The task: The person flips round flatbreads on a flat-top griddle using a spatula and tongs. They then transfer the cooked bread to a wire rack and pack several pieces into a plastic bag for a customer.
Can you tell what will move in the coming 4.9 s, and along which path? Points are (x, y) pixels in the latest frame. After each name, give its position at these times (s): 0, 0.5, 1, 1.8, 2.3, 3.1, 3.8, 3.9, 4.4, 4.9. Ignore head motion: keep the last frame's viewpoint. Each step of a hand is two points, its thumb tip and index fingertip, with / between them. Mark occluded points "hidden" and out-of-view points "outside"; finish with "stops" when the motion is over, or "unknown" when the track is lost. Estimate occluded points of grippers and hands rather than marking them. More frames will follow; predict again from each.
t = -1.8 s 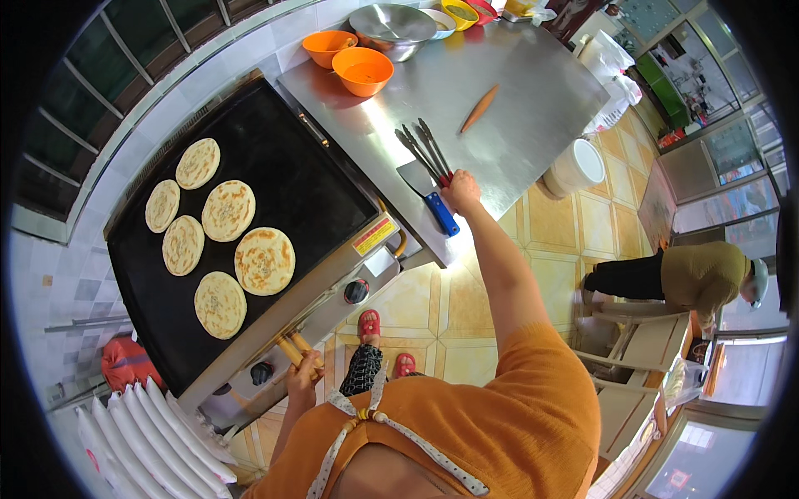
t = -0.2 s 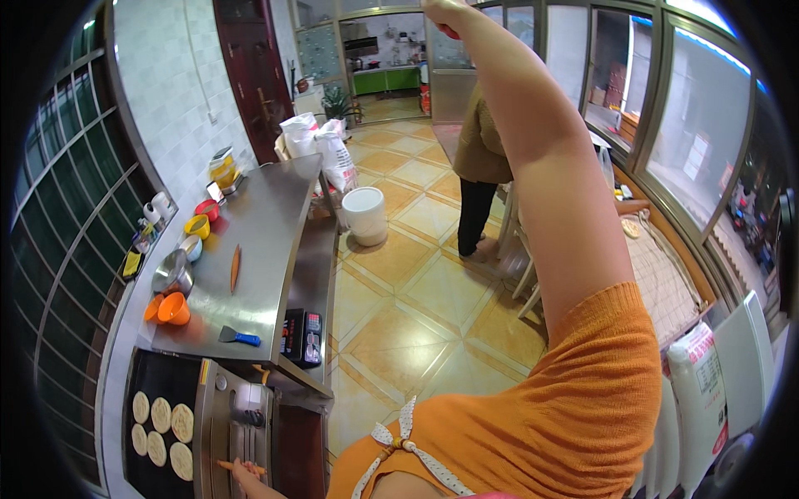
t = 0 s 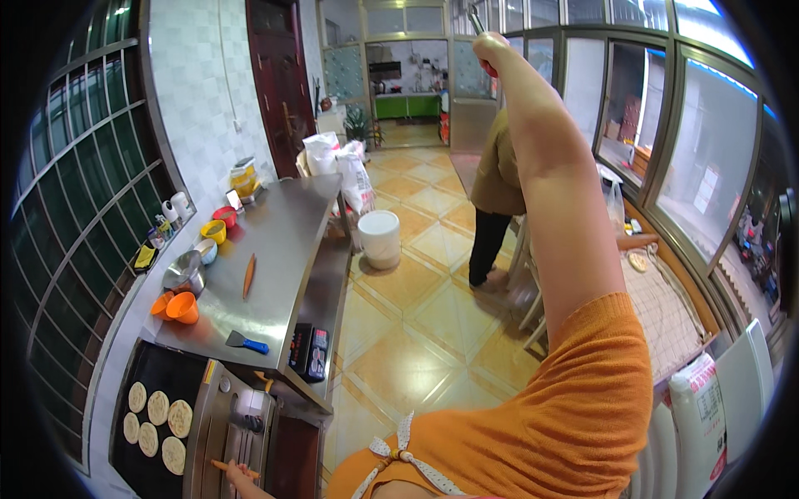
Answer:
metal tongs with red handles: (481, 34) (394, 19) (299, 336) (241, 396) (188, 374) (180, 375) (171, 341) (169, 347) (276, 349) (534, 381)
wire rack drawer with wooden handle: (212, 457) (198, 465) (245, 470) (229, 463) (238, 471) (233, 471) (244, 475) (245, 477) (239, 482) hidden
round flatbread: (157, 408) (157, 408) (157, 408) (157, 408) (157, 408) (171, 411) (178, 370) (175, 374) (227, 348) (506, 338)
left hand: (230, 459)/(237, 466) (222, 448)/(227, 451) (291, 473)/(299, 477) (245, 463)/(255, 468) (268, 491)/(278, 492) (253, 472)/(265, 479) (294, 484)/(307, 489) (297, 486)/(309, 491) (271, 485)/(282, 490) (406, 397)/(405, 391)
right hand: (473, 48)/(477, 61) (391, 5)/(400, 16) (315, 336)/(318, 336) (253, 396)/(261, 397) (192, 369)/(203, 374) (195, 351)/(182, 351) (175, 327)/(175, 318) (176, 329)/(176, 321) (298, 354)/(295, 359) (540, 401)/(531, 402)

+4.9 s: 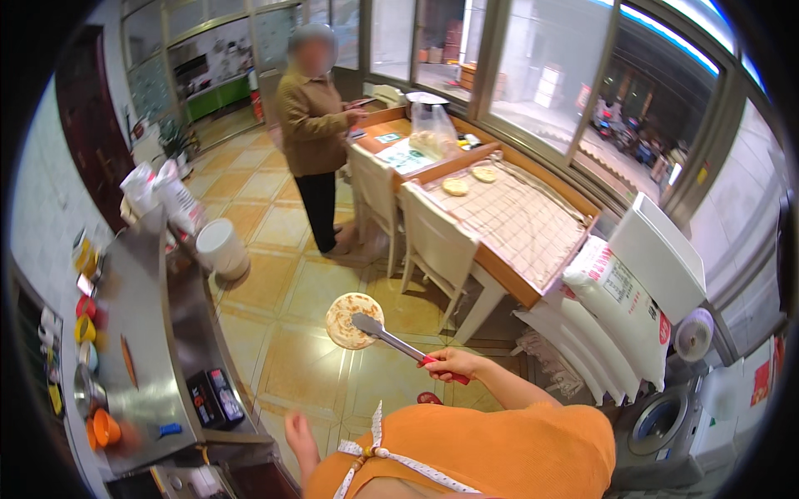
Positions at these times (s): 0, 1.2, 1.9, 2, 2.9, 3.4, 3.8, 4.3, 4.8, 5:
metal tongs with red handles: (406, 348) (484, 308) (484, 309) (482, 310) (497, 317) (482, 318) (484, 315) (496, 307) (501, 307) (491, 308)
round flatbread: (355, 321) (451, 277) (453, 274) (451, 277) (461, 284) (438, 268) (447, 288) (468, 273) (475, 269) (460, 270)
left hand: (300, 417)/(295, 411) (627, 97)/(622, 72) (612, 74)/(599, 42) (611, 83)/(602, 53) (600, 238)/(597, 231) (554, 277)/(549, 265) (556, 242)/(557, 225) (656, 142)/(659, 123) (647, 41)/(633, 18) (627, 31)/(613, 13)
right hand: (422, 366)/(415, 368) (502, 331)/(497, 334) (502, 334)/(496, 337) (501, 336)/(495, 339) (509, 339)/(504, 340) (496, 333)/(489, 333) (501, 334)/(494, 335) (509, 330)/(503, 332) (514, 336)/(505, 334) (506, 336)/(497, 333)

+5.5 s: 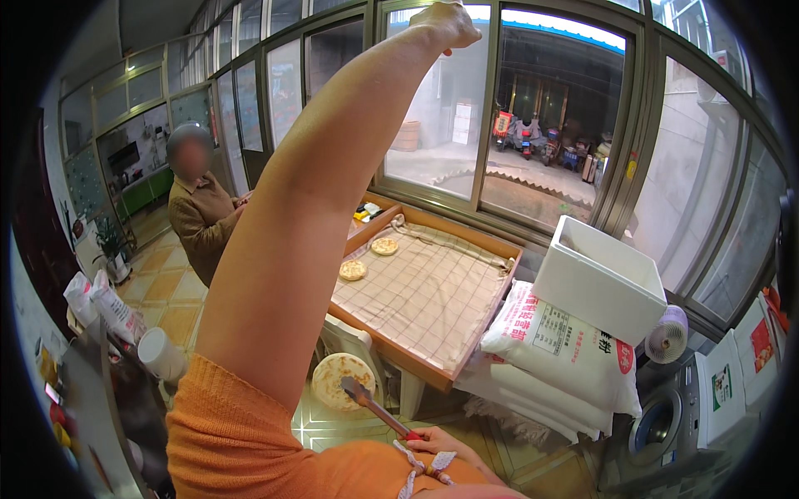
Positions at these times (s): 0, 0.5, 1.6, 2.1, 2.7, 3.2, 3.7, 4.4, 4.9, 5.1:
metal tongs with red handles: (386, 417) (379, 413) (260, 459) (192, 496) outside hidden hidden hidden hidden hidden
round flatbread: (343, 380) (334, 379) (209, 471) outside hidden hidden hidden hidden hidden hidden
left hand: (477, 35)/(454, 41) (379, 12)/(360, 17) unknown
right hand: (409, 442)/(400, 439) (400, 437)/(390, 435) (286, 458)/(284, 462) outside outside outside unknown

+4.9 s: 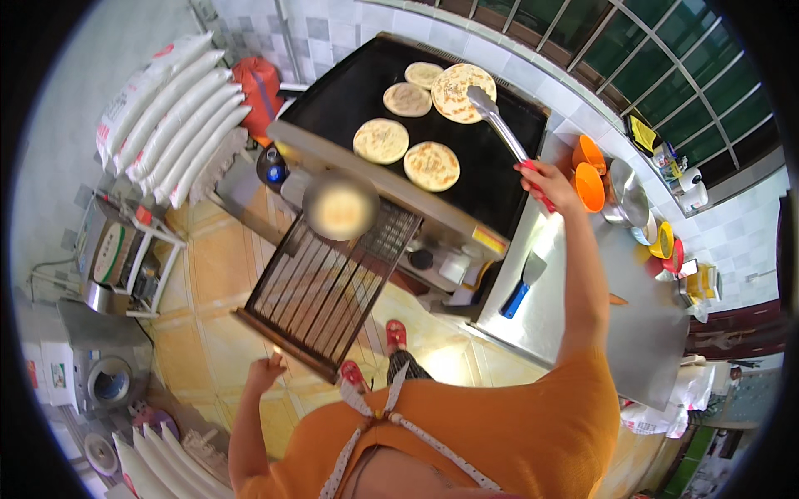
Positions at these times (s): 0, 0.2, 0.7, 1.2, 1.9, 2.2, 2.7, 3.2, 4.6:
metal tongs with red handles: (511, 142) (497, 203) (404, 296) (406, 221) (379, 330) (390, 294) (473, 176) (446, 101) (506, 173)
round flatbread: (340, 208) (340, 208) (340, 208) (343, 209) (304, 266) stops
round flatbread: (463, 94) (421, 172) (362, 264) (378, 248) (369, 255) (364, 234) (327, 217) stops
round flatbread: (423, 75) (423, 75) (423, 75) (423, 75) (423, 75) (423, 75) (423, 75) (426, 73) (369, 246)
left hand: (285, 367)/(274, 370) (291, 361)/(279, 362) (293, 353)/(285, 354) (291, 360)/(280, 363) (290, 357)/(280, 359) (291, 355)/(281, 358) (291, 366)/(278, 369) (286, 376)/(272, 379) (289, 365)/(276, 368)
right hand: (522, 170)/(516, 172) (523, 238)/(521, 226) (440, 310)/(441, 299) (422, 243)/(432, 238) (382, 340)/(371, 347) (392, 310)/(389, 313) (481, 198)/(476, 209) (449, 107)/(444, 115) (510, 196)/(509, 202)

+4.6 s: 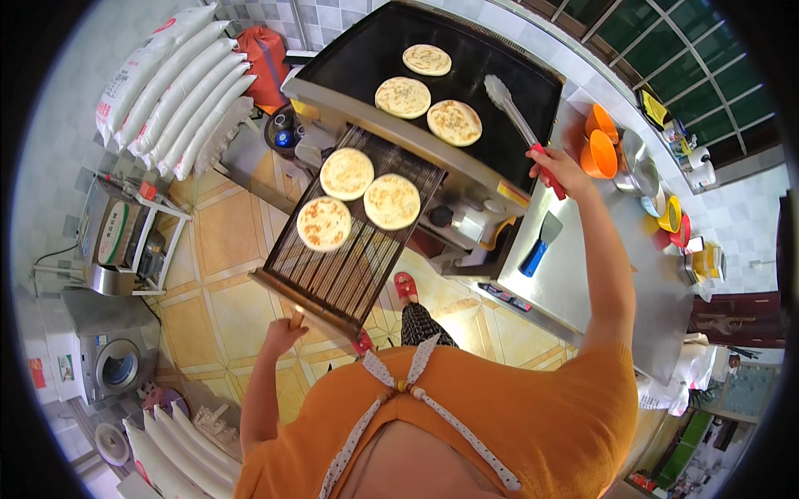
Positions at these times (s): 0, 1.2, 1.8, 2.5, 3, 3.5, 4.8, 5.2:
metal tongs with red handles: (526, 131) (471, 217) (446, 197) (475, 138) (392, 277) (413, 231) (465, 125) (466, 120)
round flatbread: (392, 201) (392, 201) (392, 201) (392, 201) (392, 201) (404, 178) (475, 77) (475, 77)
round flatbread: (427, 60) (404, 203) (388, 179) (439, 59) stops
round flatbread: (402, 97) (402, 97) (402, 97) (402, 97) (402, 97) (402, 97) (402, 97) (397, 75)
right hand: (531, 153)/(529, 160) (513, 241)/(506, 219) (480, 220)/(474, 200) (479, 150)/(467, 162) (392, 288)/(382, 295) (409, 248)/(402, 254) (497, 140)/(500, 123) (481, 138)/(482, 146)

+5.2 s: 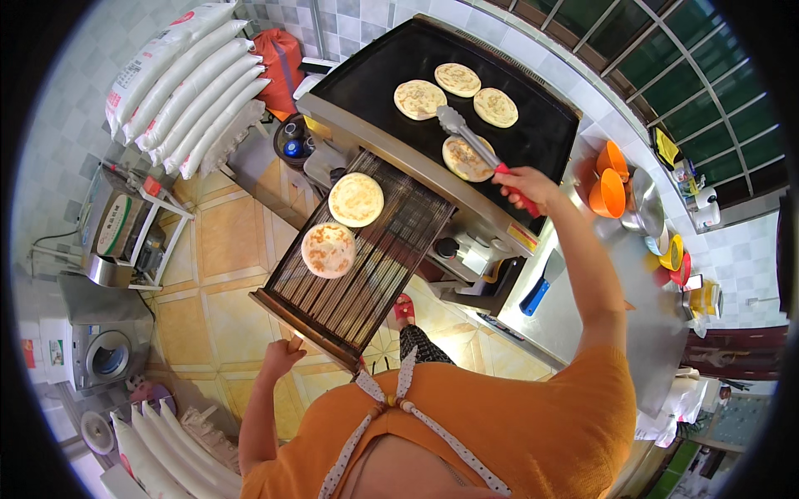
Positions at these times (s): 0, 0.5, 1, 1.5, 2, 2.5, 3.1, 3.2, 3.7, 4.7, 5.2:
metal tongs with red handles: (486, 155) (449, 116) (469, 135) (533, 217) (496, 250) (440, 311) (422, 313) (427, 318) (438, 265) (517, 185) (520, 190)
round flatbread: (356, 200) (356, 200) (356, 200) (356, 200) (356, 200) (356, 200) (356, 200) (356, 200) (356, 200) (478, 138) (481, 134)
round flatbread: (419, 100) (406, 79) (434, 95) stops
round flatbread: (468, 157) (468, 157) (468, 157) (468, 157) (434, 222) (390, 267) (383, 268) stops
right hand: (499, 175)/(499, 183) (472, 143)/(475, 135) (479, 150)/(479, 160) (546, 231)/(538, 240) (543, 278)/(537, 256) (453, 337)/(449, 331) (459, 336)/(454, 316) (459, 340)/(459, 320) (447, 286)/(447, 288) (546, 216)/(550, 208) (529, 200)/(521, 211)

